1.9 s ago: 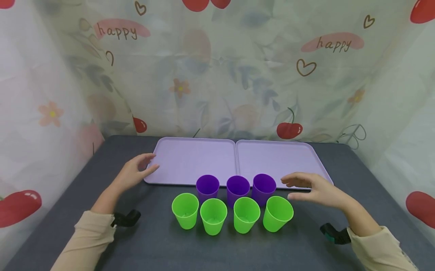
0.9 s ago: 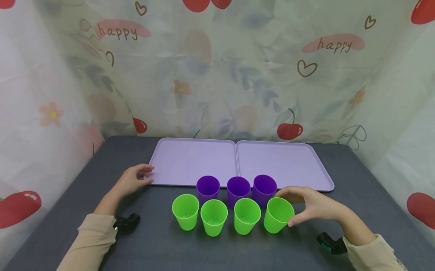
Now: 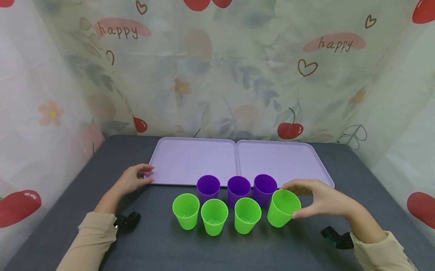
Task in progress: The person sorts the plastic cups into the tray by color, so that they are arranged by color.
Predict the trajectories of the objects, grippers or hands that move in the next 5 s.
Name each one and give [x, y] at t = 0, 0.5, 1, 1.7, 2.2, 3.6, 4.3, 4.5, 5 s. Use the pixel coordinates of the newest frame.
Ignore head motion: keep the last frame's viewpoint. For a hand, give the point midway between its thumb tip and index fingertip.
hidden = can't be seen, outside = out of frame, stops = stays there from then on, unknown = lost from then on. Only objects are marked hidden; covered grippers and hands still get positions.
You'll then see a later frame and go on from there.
green plastic cup: [283, 208] [286, 195] [280, 183] [259, 167] [239, 156] [192, 153] [176, 158] [172, 159] [169, 165]
right hand: [283, 200] [287, 189] [282, 176] [261, 160] [240, 153] [194, 148] [176, 151] [173, 154] [170, 158]

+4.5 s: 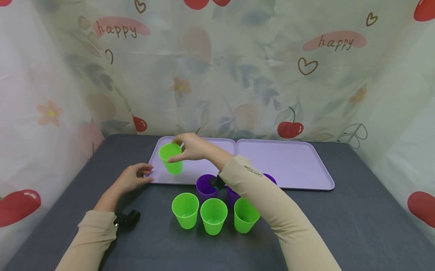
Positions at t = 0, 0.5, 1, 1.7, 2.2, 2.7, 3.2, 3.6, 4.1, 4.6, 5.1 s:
green plastic cup: [172, 159] [169, 164] [168, 168] stops
right hand: [173, 153] [170, 158] [169, 161] [173, 150] [202, 149] [231, 166] [249, 182] [252, 197] [250, 206] stops

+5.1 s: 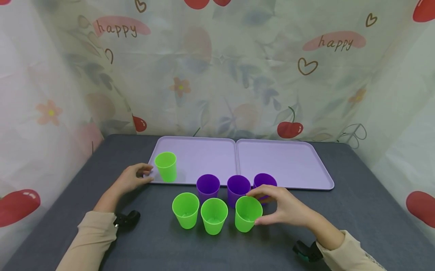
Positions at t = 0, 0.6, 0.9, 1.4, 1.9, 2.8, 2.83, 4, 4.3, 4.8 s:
green plastic cup: [247, 214] [252, 208] [255, 202] [258, 194] [258, 180] [246, 164] [246, 164] [225, 155] [220, 154] [213, 153]
right hand: [249, 206] [255, 201] [258, 195] [262, 188] [263, 175] [251, 159] [251, 159] [229, 149] [223, 148] [216, 146]

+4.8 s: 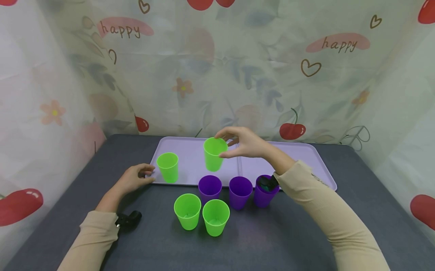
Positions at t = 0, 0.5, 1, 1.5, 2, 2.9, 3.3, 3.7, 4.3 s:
green plastic cup: [215, 154] [209, 153] [202, 154] [197, 154] [193, 158] [191, 166] stops
right hand: [218, 147] [211, 146] [204, 147] [199, 147] [194, 150] [192, 158] [192, 158] [191, 156] [204, 143]

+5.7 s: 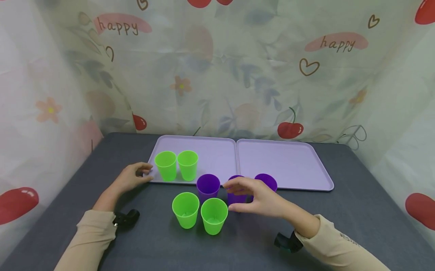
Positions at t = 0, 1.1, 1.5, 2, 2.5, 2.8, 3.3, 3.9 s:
green plastic cup: [214, 216] [214, 216] [214, 216] [220, 210] [228, 203] [232, 196] [239, 187] [244, 177]
right hand: [226, 196] [216, 208] [217, 208] [223, 203] [231, 195] [237, 188] [244, 179] [250, 170]

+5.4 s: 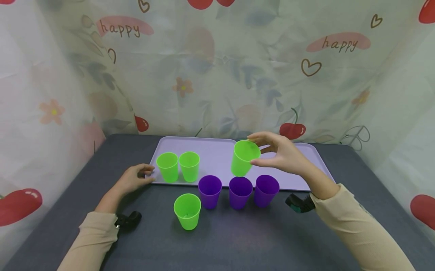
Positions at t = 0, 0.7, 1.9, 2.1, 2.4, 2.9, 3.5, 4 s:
green plastic cup: [245, 157] [239, 154] [224, 153] [221, 153] [218, 153] [216, 156] [214, 163] [212, 166]
right hand: [249, 151] [243, 146] [227, 144] [224, 144] [222, 144] [218, 147] [214, 155] [213, 159]

